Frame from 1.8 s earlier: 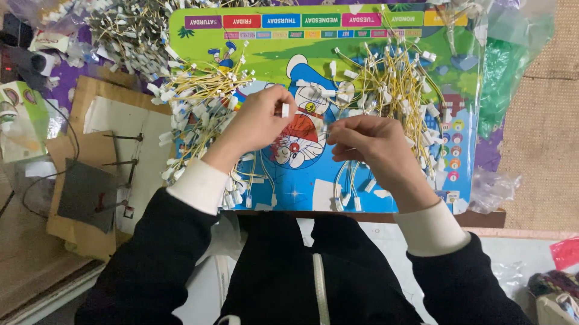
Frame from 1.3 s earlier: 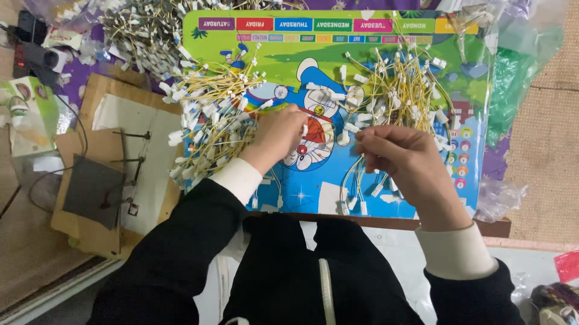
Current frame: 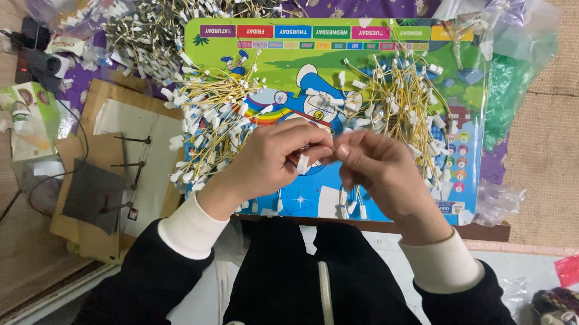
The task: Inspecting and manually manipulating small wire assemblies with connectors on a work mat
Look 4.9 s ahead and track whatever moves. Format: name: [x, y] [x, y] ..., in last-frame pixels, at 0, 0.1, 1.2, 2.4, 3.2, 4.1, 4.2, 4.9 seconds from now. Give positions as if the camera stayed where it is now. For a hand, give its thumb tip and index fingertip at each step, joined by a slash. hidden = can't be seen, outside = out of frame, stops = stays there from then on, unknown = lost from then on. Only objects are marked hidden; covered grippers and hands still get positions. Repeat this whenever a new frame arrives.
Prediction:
white connector with short red wires: [301, 163] [302, 171] [322, 167] [296, 195] [296, 201] [320, 181] [321, 181] [286, 128]
yellow wire assembly with white connectors: [338, 161] [335, 164] [333, 171] [329, 175] [330, 178] [328, 179] [327, 179] hidden
left hand: [325, 145]/[331, 147] [316, 146]/[331, 152] [319, 167]/[334, 154] [311, 169]/[324, 172] [316, 174]/[325, 169] [320, 183]/[326, 167] [320, 183]/[324, 168] [285, 137]/[287, 129]
right hand: [338, 150]/[335, 147] [334, 156]/[329, 161] [335, 169]/[329, 173] [335, 171]/[325, 179] [332, 173]/[324, 185] [331, 177]/[322, 183] [327, 178]/[321, 185] [386, 112]/[387, 109]

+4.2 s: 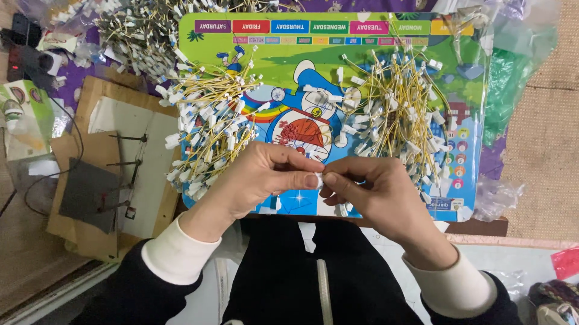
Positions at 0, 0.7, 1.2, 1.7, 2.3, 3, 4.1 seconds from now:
white connector with short red wires: [318, 181] [283, 125] [295, 124] [313, 122] [311, 150] [314, 166] [324, 166]
yellow wire assembly with white connectors: hidden hidden [415, 118] [346, 137] [337, 148] [336, 155] [329, 164]
left hand: [318, 183]/[322, 168] [283, 135]/[284, 127] [285, 126]/[293, 128] [327, 128]/[330, 125] [329, 142]/[338, 141] [324, 144]/[334, 150] [325, 168]/[330, 151]
right hand: [325, 178]/[319, 185] [385, 108]/[385, 106] [434, 119]/[432, 108] [350, 130]/[348, 132] [339, 146]/[347, 122] [334, 152]/[333, 155] [332, 167]/[323, 164]

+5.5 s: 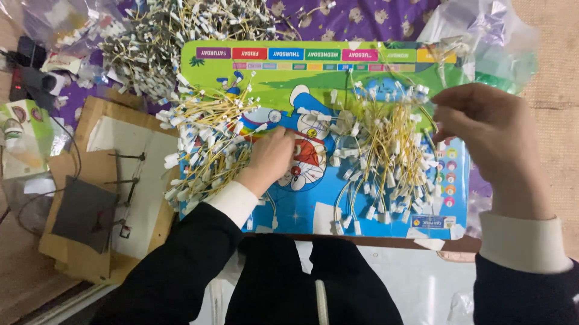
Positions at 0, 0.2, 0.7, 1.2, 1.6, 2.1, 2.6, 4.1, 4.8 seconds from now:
white connector with short red wires: hidden hidden [278, 134] [282, 137] [318, 175] [345, 173] [358, 190] [319, 120] [306, 90]
yellow wire assembly with white connectors: [418, 113] [429, 102] [455, 88] [404, 130] [348, 164] [369, 177] [375, 174] [290, 166] [299, 165]
left hand: [284, 149]/[288, 144] [297, 151]/[287, 147] [298, 143]/[295, 141] [300, 142]/[302, 130] [338, 155]/[343, 133] [369, 168]/[373, 166] [353, 165]/[374, 167] [313, 122]/[323, 109] [299, 97]/[305, 89]
right hand: [433, 114]/[431, 104] [456, 92]/[451, 88] [473, 66]/[474, 64] [414, 125]/[415, 122] [347, 156]/[343, 161] [380, 169]/[393, 145] [381, 167]/[373, 175] [346, 134]/[338, 130] [373, 137]/[373, 131]

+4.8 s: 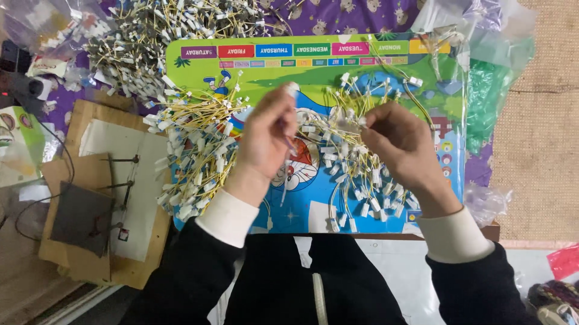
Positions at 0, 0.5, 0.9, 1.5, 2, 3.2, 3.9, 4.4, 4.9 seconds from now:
white connector with short red wires: [292, 89] [198, 108] [244, 142] [271, 152] [303, 165] [331, 214] [331, 221] [320, 194] [338, 195]
yellow wire assembly with white connectors: hidden [395, 134] [408, 110] [484, 87] [342, 175] [353, 190] [353, 192] [352, 189] [344, 195]
left hand: [285, 97]/[291, 88] [203, 114]/[199, 99] [253, 152]/[248, 142] [297, 175]/[304, 172] [321, 165]/[327, 168] [346, 190]/[349, 190] [324, 188]/[346, 193] [336, 244]/[353, 168] [337, 201]/[343, 182]
right hand: [364, 135]/[363, 129] [389, 143]/[384, 130] [434, 105]/[428, 94] [564, 77]/[562, 67] [347, 175]/[343, 169] [360, 186]/[355, 194] [358, 189]/[355, 201] [362, 190]/[354, 194] [348, 191]/[344, 201]

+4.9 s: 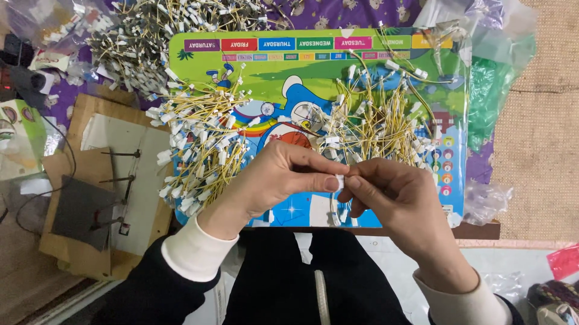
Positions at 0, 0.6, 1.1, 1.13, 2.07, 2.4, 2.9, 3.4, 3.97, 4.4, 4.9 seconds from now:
white connector with short red wires: [339, 182] [307, 130] [315, 125] [316, 125] [333, 148] [329, 147] [288, 123] [298, 122] [304, 126] [225, 109] [283, 164]
yellow wire assembly with white connectors: [346, 182] [292, 169] [295, 175] [294, 175] [299, 185] [303, 183] [275, 171] [287, 177] [304, 159] hidden hidden
yellow wire assembly with white connectors: hidden hidden hidden hidden hidden hidden hidden hidden hidden [325, 148] [336, 141]
left hand: [338, 187]/[344, 170] [296, 131]/[308, 121] [307, 126]/[315, 115] [307, 126]/[315, 115] [326, 149]/[333, 139] [320, 147]/[329, 137] [280, 125]/[288, 115] [291, 123]/[299, 115] [304, 134]/[303, 123] [228, 114]/[224, 104] [295, 173]/[288, 163]
right hand: [350, 179]/[346, 189] [325, 164]/[322, 151] [315, 169]/[318, 167] [316, 170]/[319, 168] [318, 173]/[312, 175] [320, 168]/[314, 168] [311, 170]/[313, 155] [313, 169]/[321, 161] [316, 170]/[324, 164] [340, 155]/[334, 149] [363, 157]/[360, 151]

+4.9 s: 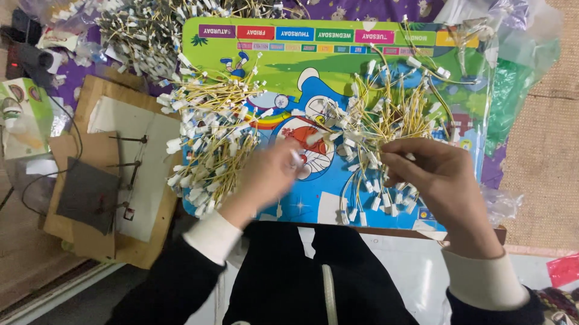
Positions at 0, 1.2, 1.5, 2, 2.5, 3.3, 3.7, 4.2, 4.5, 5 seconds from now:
white connector with short red wires: [297, 159] [323, 189] [333, 201] [340, 209] [339, 205] [346, 200] [350, 198] [238, 109] [291, 139] [330, 174]
yellow wire assembly with white connectors: [357, 140] [367, 190] [349, 205] [370, 210] [362, 204] [351, 188] [355, 198] hidden hidden hidden
yellow wire assembly with white connectors: hidden hidden hidden hidden hidden hidden hidden [332, 210] [347, 205] [346, 187]
left hand: [309, 169]/[302, 158] [309, 192]/[314, 184] [344, 195]/[345, 191] [362, 199]/[369, 198] [355, 192]/[364, 193] [349, 209]/[361, 164] [352, 202]/[354, 180] [250, 116]/[240, 102] [289, 160]/[290, 161] [327, 170]/[340, 169]
right hand: [385, 158]/[382, 151] [386, 184]/[381, 185] [349, 189]/[345, 192] [363, 190]/[362, 195] [360, 188]/[353, 189] [365, 183]/[358, 186] [356, 194]/[351, 195] [354, 181]/[351, 177] [347, 193]/[344, 184] [337, 170]/[334, 172]

